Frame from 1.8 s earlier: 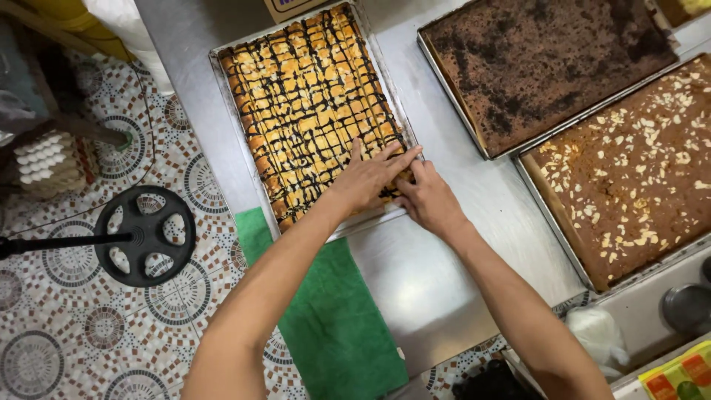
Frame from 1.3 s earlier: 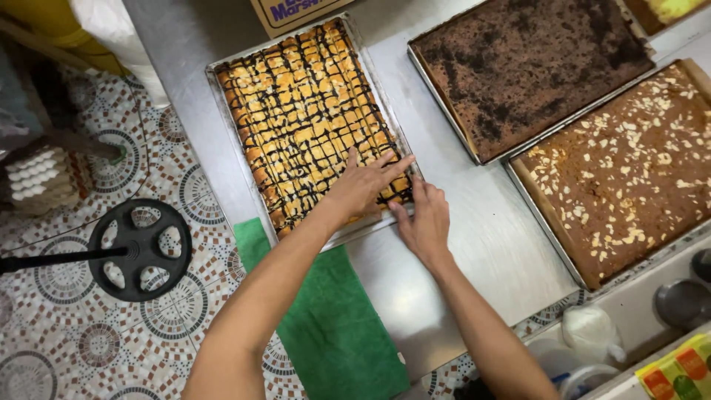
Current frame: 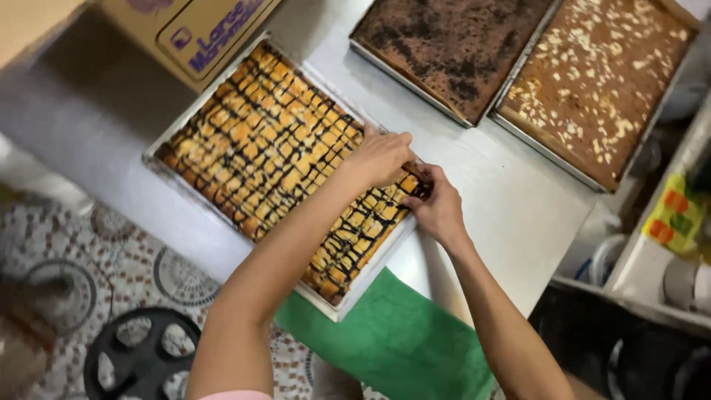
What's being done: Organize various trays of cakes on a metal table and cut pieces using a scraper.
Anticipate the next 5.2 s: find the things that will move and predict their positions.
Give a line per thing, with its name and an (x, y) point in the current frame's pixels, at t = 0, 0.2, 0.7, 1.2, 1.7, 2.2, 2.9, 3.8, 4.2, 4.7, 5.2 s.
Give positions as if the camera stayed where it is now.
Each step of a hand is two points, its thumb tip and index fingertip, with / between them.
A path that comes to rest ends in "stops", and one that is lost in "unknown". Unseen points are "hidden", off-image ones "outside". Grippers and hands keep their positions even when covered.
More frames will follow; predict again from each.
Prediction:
small slice of drizzled cake: (411, 178) (409, 179) (405, 178) (405, 175) (413, 181) (404, 181) (403, 171) (398, 177) (395, 179) (404, 187) hidden
left hand: (402, 173)/(411, 162) (403, 172)/(411, 166) (393, 165)/(403, 165) (396, 166)/(403, 165) (387, 181)/(402, 173) (392, 175)/(407, 163) (401, 168)/(420, 163) (385, 176)/(397, 171) (379, 173)/(390, 171) (386, 253)/(384, 215) (279, 300)/(270, 298)
right hand: (400, 198)/(417, 168) (410, 188)/(418, 170) (417, 185)/(417, 173) (415, 187)/(415, 174) (407, 207)/(433, 191) (396, 199)/(415, 195) (412, 183)/(417, 174) (402, 184)/(408, 179) (397, 190)/(409, 176) (487, 317)/(487, 308) (435, 216)/(439, 190)

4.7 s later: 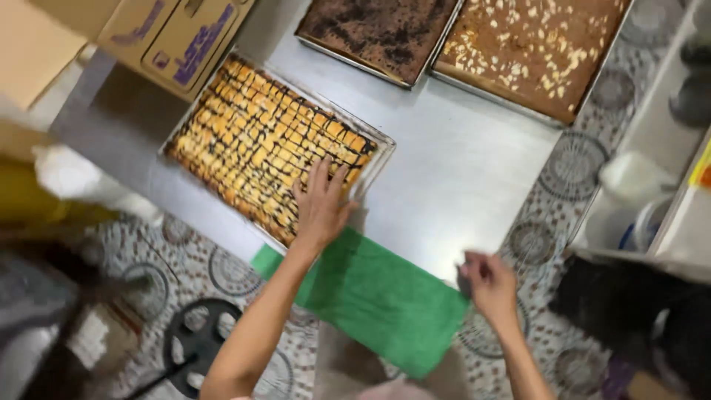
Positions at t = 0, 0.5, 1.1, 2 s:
metal tray of chocolate-drizzled cake: (272, 150) (272, 150) (271, 149) (301, 174)
left hand: (350, 203)/(341, 168) (271, 254)/(268, 256) (294, 255)/(300, 260) (300, 285)/(323, 291)
right hand: (466, 263)/(466, 255) (396, 168)/(405, 147) (369, 126)/(379, 126) (388, 121)/(396, 139)

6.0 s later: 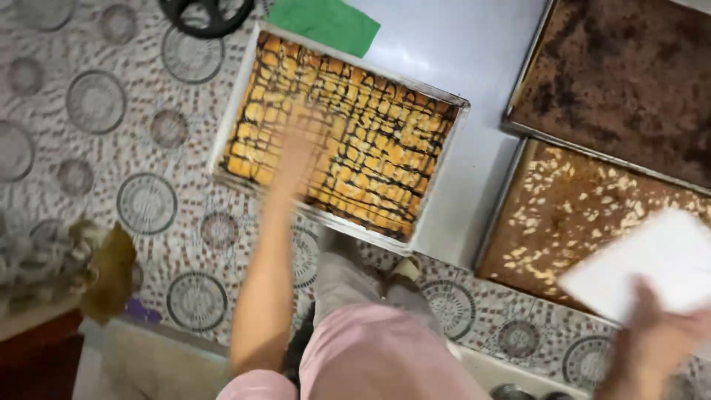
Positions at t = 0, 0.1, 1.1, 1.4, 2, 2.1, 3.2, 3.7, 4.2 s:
white plastic scraper: (642, 267) (560, 259) (303, 59) (293, 46) (267, 43) (266, 44) (264, 46) (268, 70) (243, 105)
left hand: (293, 159)/(303, 163) (385, 176)/(398, 165) (276, 55)/(289, 38) (278, 57)/(291, 42) (281, 56)/(287, 40) (281, 55)/(288, 42) (277, 52)/(286, 41) (282, 49)/(293, 45) unknown
right hand: (648, 292)/(655, 284) (550, 266)/(581, 256) (298, 59)/(316, 36) (290, 45)/(308, 17) (274, 42)/(275, 3) (272, 42)/(272, 1) (271, 49)/(269, 7) (271, 63)/(274, 31) (246, 103)/(253, 69)

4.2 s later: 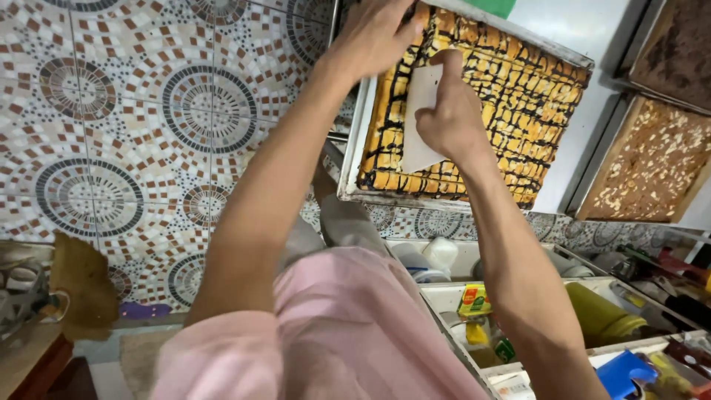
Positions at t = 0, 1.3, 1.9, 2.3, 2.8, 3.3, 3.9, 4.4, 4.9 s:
white plastic scraper: (422, 117) (411, 142) (412, 123) (484, 158) (554, 161) (565, 180) (570, 217) (573, 210) (576, 195)
right hand: (432, 116)/(433, 66) (414, 144)/(422, 98) (403, 139)/(423, 97) (475, 157)/(533, 126) (546, 160)/(594, 130) (562, 177)/(601, 157) (572, 214)/(597, 208) (573, 208)/(601, 201) (577, 193)/(605, 182)

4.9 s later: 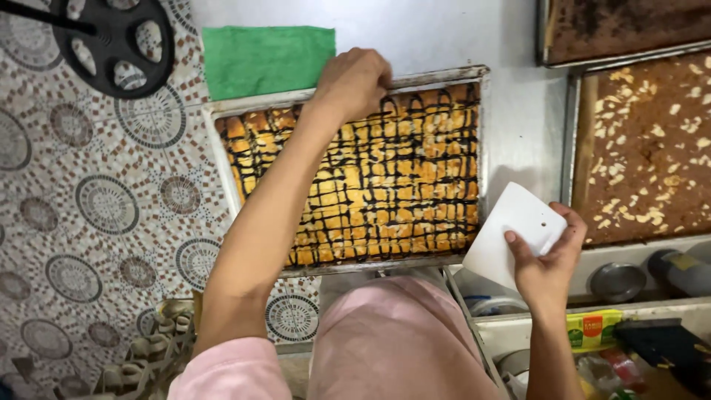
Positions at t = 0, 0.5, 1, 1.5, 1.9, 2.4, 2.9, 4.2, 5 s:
white plastic scraper: (513, 236) (501, 232) (457, 185) (408, 166) (361, 140) (352, 140) (363, 143) (441, 373) (537, 317)
left hand: (383, 94)/(392, 91) (343, 111)/(354, 102) (376, 105)/(374, 88) (319, 121)/(314, 105) (312, 119)/(314, 99) (259, 117)/(279, 68) (262, 121)/(267, 85) (227, 161)/(222, 110) (274, 273)/(248, 245)
right hand: (512, 234)/(555, 212) (499, 231)/(541, 206) (453, 188)/(489, 144) (403, 167)/(422, 121) (355, 144)/(362, 89) (346, 139)/(350, 89) (358, 144)/(365, 92) (442, 367)/(484, 364) (536, 316)/(577, 297)

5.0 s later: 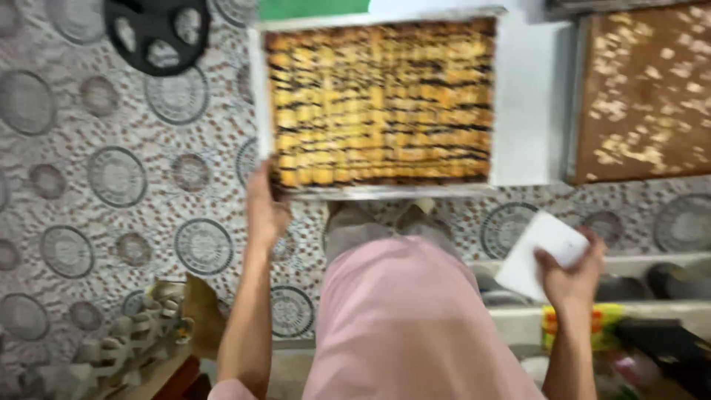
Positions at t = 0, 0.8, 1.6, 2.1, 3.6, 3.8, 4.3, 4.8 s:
white plastic scraper: (540, 256) (532, 129) (518, 129) stops
left hand: (289, 199)/(269, 162) (308, 195)/(280, 160) (298, 196)/(274, 167) (296, 194)/(273, 165) (287, 113)/(282, 110) (288, 114)/(281, 108) (277, 115)/(272, 94) (283, 132)/(269, 98)
right hand: (539, 254)/(579, 231) (525, 131)/(565, 87) (501, 201)/(528, 176) (491, 208)/(514, 182) (483, 221)/(501, 200) (483, 221)/(501, 201) (480, 221)/(497, 200) (474, 219)/(490, 197)

